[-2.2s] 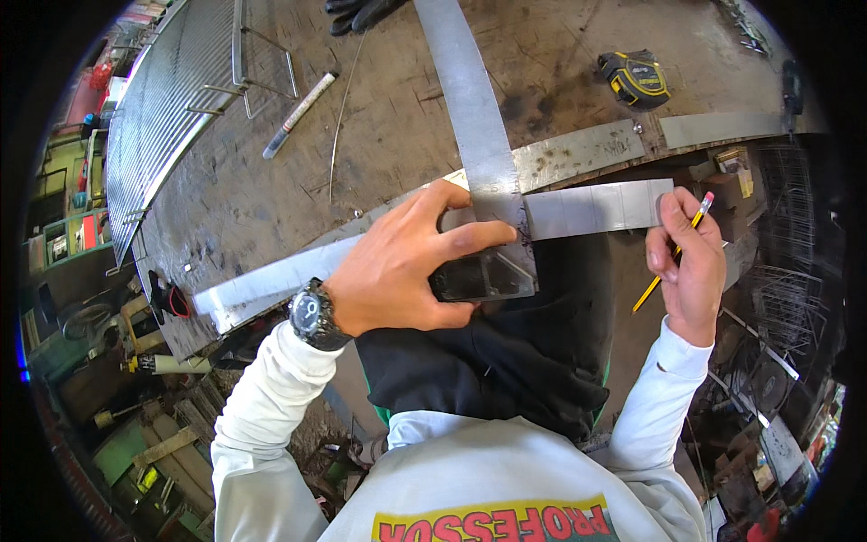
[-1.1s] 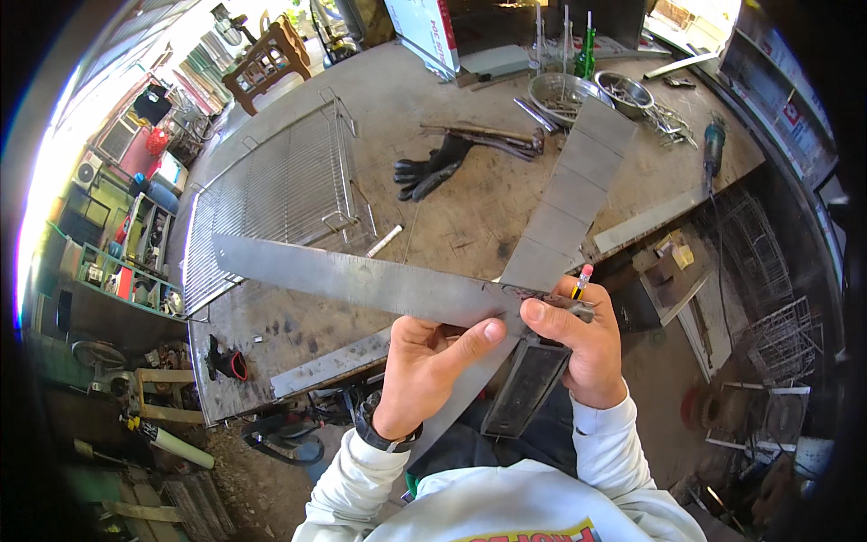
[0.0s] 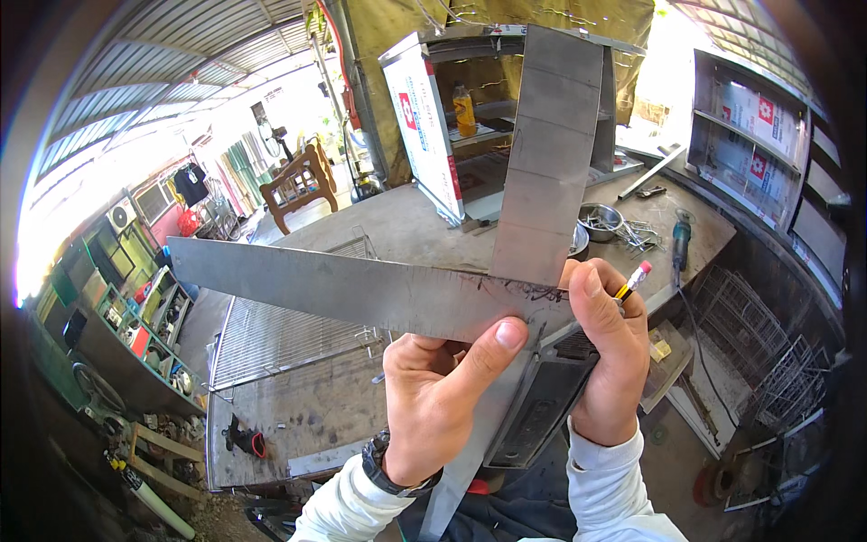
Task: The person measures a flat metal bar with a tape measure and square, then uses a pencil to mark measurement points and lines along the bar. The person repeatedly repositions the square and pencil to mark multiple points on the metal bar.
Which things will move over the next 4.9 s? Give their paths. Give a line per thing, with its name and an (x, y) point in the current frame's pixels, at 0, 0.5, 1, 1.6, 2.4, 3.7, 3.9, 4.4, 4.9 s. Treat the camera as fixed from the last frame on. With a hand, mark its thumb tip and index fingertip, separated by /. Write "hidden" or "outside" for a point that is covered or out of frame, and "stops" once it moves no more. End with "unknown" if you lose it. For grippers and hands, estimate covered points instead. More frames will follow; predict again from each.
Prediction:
flat metal bar: (531, 255) (511, 251) (481, 245) (503, 249) (489, 253) (459, 297) (460, 300) (464, 290) (454, 283)
steel try square with black handle: (431, 301) (414, 297) (394, 291) (406, 299) (401, 301) (382, 345) (380, 351) (392, 332) (383, 327)
yellow and black pencil: (623, 293) (610, 284) (665, 289) (657, 319) (716, 336) (550, 409) (548, 406) (555, 403) (626, 341)
left hand: (510, 326)/(508, 312) (491, 320)/(490, 310) (468, 310)/(468, 301) (486, 321)/(486, 313) (475, 319)/(476, 311) (440, 349)/(437, 337) (445, 356)/(439, 346) (442, 344)/(436, 329) (436, 337)/(430, 327)
right hand: (579, 268)/(565, 304) (569, 254)/(547, 297) (770, 279)/(686, 244) (671, 339)/(678, 306) (694, 324)/(690, 305) (538, 378)/(530, 347) (537, 371)/(529, 345) (543, 371)/(536, 343) (624, 352)/(626, 306)

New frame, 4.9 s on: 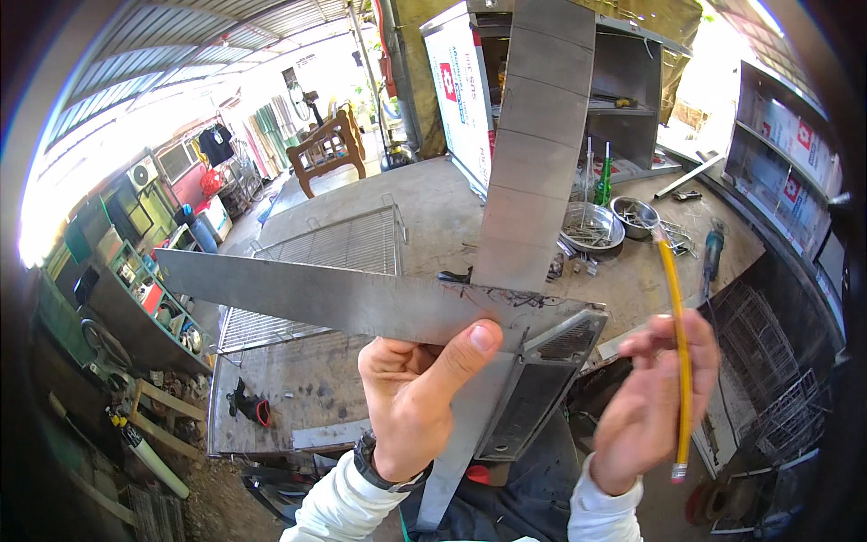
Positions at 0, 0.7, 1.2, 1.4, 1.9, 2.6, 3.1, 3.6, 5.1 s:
flat metal bar: (513, 266) (515, 268) (526, 268) (531, 268) (510, 267) (458, 317) (463, 300) (464, 298) (470, 304)
steel try square with black handle: (424, 309) (418, 311) (422, 311) (427, 312) (421, 307) (391, 362) (389, 341) stops
yellow and black pencil: (681, 352) (685, 346) (679, 348) (672, 352) (674, 362) (552, 426) (560, 415) (561, 415) (631, 353)
left hand: (487, 327)/(479, 314) (488, 334)/(487, 322) (494, 339)/(488, 317) (499, 340)/(492, 319) (483, 331)/(472, 316) (457, 374)/(449, 352) (445, 355)/(444, 342) (443, 353)/(444, 339) (452, 365)/(452, 345)
right hand: (681, 365)/(684, 315) (705, 351)/(678, 310) (662, 358)/(655, 319) (633, 358)/(622, 313) (651, 342)/(634, 305) (492, 413)/(498, 385) (497, 400)/(508, 369) (498, 402)/(509, 369) (598, 368)/(595, 334)

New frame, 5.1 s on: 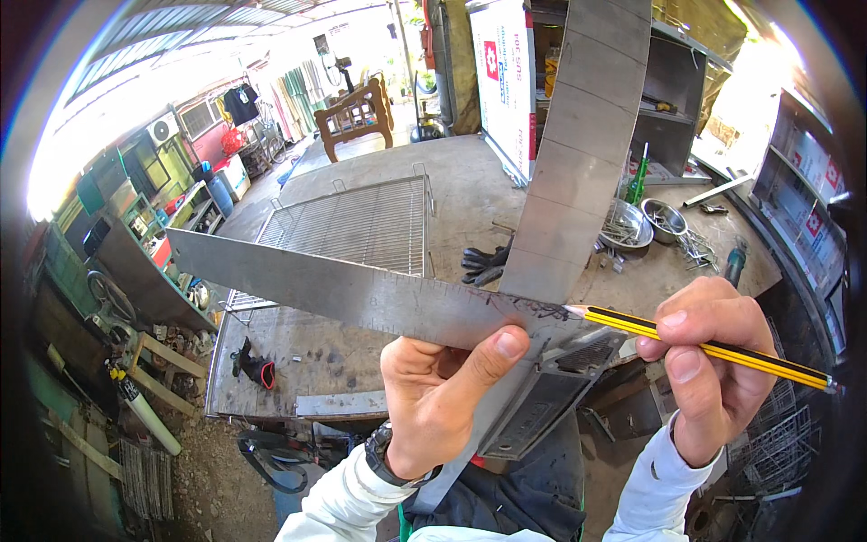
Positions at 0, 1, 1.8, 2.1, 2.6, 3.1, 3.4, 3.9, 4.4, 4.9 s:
flat metal bar: (539, 278) (512, 266) (492, 305) (502, 305) (504, 299) (510, 300) (502, 300) (420, 226) (528, 298) (549, 309)
steel try square with black handle: (444, 312) (431, 304) (420, 342) (426, 341) (428, 333) (433, 334) (425, 334) (359, 300) (460, 332) (459, 341)
yellow and black pencil: (704, 347) (618, 410) (563, 446) (568, 450) (570, 446) (573, 445) (565, 444) (600, 383) (698, 385) (682, 391)
left hand: (514, 342)/(513, 320) (492, 326)/(487, 315) (484, 357)/(482, 344) (491, 359)/(486, 345) (493, 353)/(488, 340) (497, 353)/(495, 345) (489, 356)/(486, 345) (418, 315)/(419, 293) (509, 348)/(502, 345) (530, 364)/(530, 358)
right hand: (673, 358)/(672, 323) (579, 372)/(577, 326) (560, 392)/(527, 379) (567, 396)/(538, 372) (568, 392)/(537, 368) (572, 393)/(542, 367) (565, 394)/(534, 370) (586, 353)/(586, 311) (667, 388)/(674, 355) (639, 390)/(635, 359)

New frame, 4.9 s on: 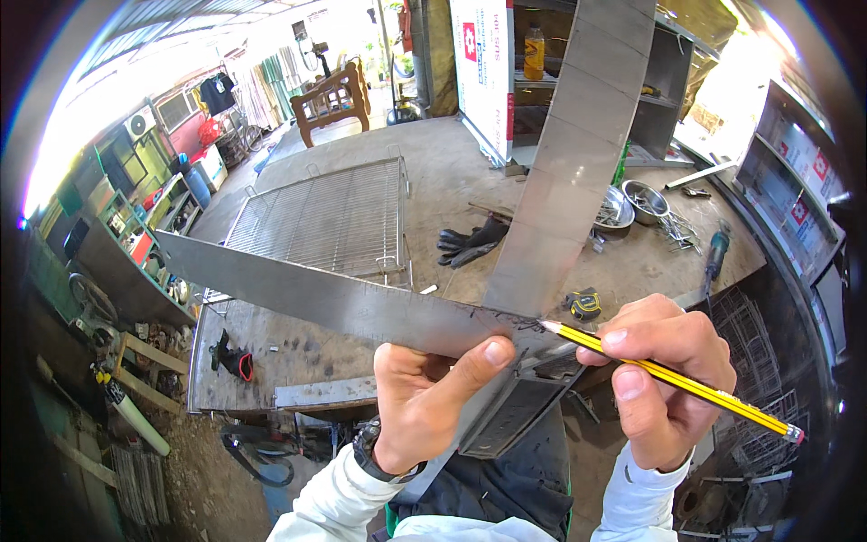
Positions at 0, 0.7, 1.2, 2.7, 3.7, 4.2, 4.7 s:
flat metal bar: (523, 289) (520, 283) (375, 176) hidden (463, 283) (458, 299) (456, 296)
steel try square with black handle: (427, 324) (425, 319) (373, 276) hidden (399, 316) (382, 333) (383, 333)
yellow and black pencil: (671, 377) (648, 392) (511, 391) hidden (525, 409) (528, 428) (524, 428)
left hand: (504, 348)/(504, 341) (500, 344)/(500, 334) (390, 316)/(395, 284) (360, 320)/(367, 310) (460, 335)/(450, 316) (440, 351)/(439, 335) (435, 347)/(437, 332)
right hand: (623, 375)/(618, 342) (593, 366)/(591, 343) (473, 373)/(472, 331) (412, 392)/(418, 379) (473, 383)/(472, 357) (471, 402)/(468, 375) (475, 401)/(469, 368)

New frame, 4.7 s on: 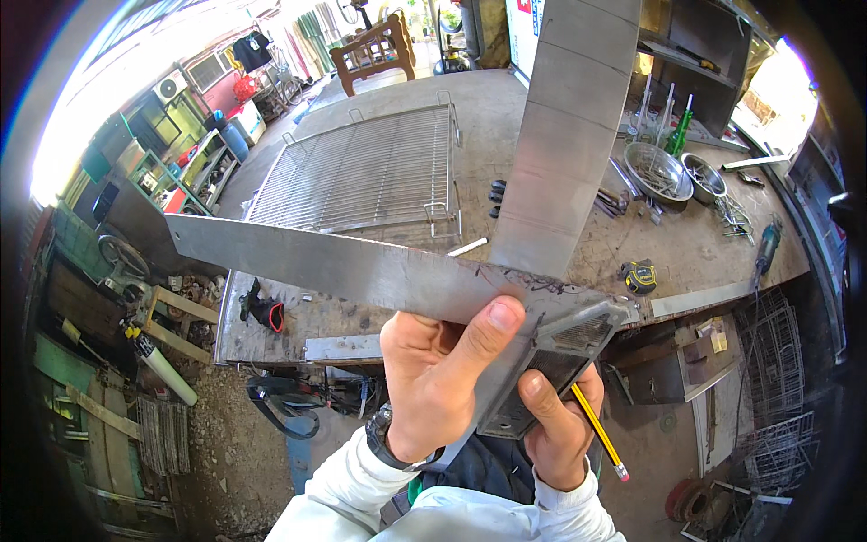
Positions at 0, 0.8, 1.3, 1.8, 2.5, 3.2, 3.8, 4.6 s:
flat metal bar: (531, 248) (534, 242) (532, 243) (542, 251) (560, 250) (605, 272) (504, 217) (444, 213)
steel try square with black handle: (438, 286) (441, 280) (438, 281) (441, 287) (453, 289) (497, 301) (422, 264) (368, 265)
yellow and black pencil: (588, 413) (674, 354) (675, 357) (663, 394) (639, 394) (681, 404) (763, 462) (704, 415)
left hand: (507, 310)/(507, 290) (513, 303)/(513, 292) (510, 305)/(511, 296) (518, 313)/(522, 298) (532, 319)/(533, 293) (568, 339)/(573, 321) (492, 282)/(491, 267) (443, 281)/(439, 260)
right hand: (540, 377)/(532, 336) (621, 327)/(655, 278) (630, 332)/(655, 283) (617, 375)/(641, 352) (586, 357)/(597, 345) (629, 379)/(644, 366) (713, 432)/(718, 405) (641, 416)/(664, 287)

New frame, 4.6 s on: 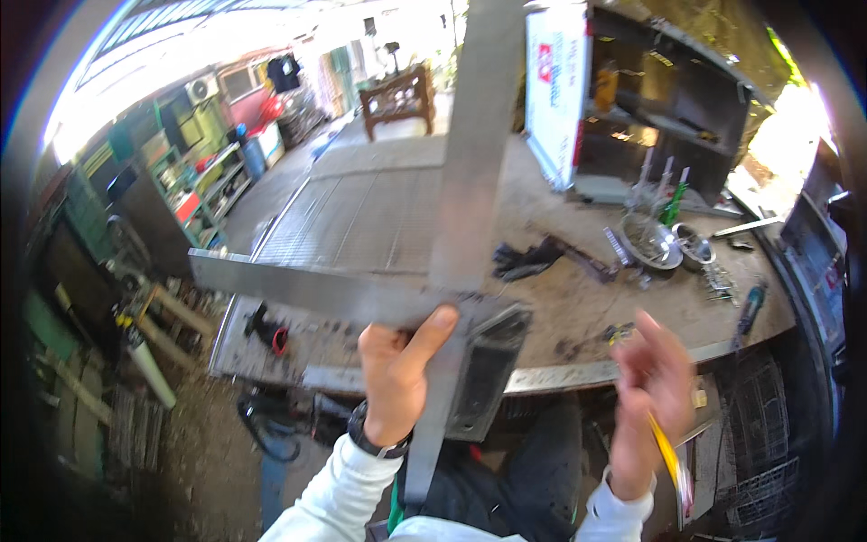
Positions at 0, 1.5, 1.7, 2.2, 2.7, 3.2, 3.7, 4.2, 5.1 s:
flat metal bar: (458, 268) (460, 308) (453, 303) (475, 312) (491, 314) (489, 312) (477, 304) (437, 341) (437, 332)
steel try square with black handle: (390, 304) (392, 339) (391, 334) (406, 342) (420, 344) (418, 341) (412, 334) (385, 371) (376, 361)
yellow and black pencil: (660, 434) (529, 418) (559, 413) (593, 377) (577, 386) (560, 381) (650, 366) (529, 434) (525, 432)
left hand: (451, 324)/(449, 307) (441, 350)/(442, 336) (442, 347)/(442, 331) (463, 356)/(464, 339) (478, 360)/(479, 344) (477, 359)/(475, 340) (462, 349)/(460, 333) (434, 383)/(431, 366) (425, 369)/(427, 352)
right hand: (605, 431)/(629, 336) (491, 391)/(475, 370) (569, 379)/(515, 346) (571, 388)/(567, 348) (551, 381)/(538, 361) (526, 375)/(510, 359) (594, 355)/(589, 334) (484, 404)/(478, 385) (480, 400)/(479, 382)

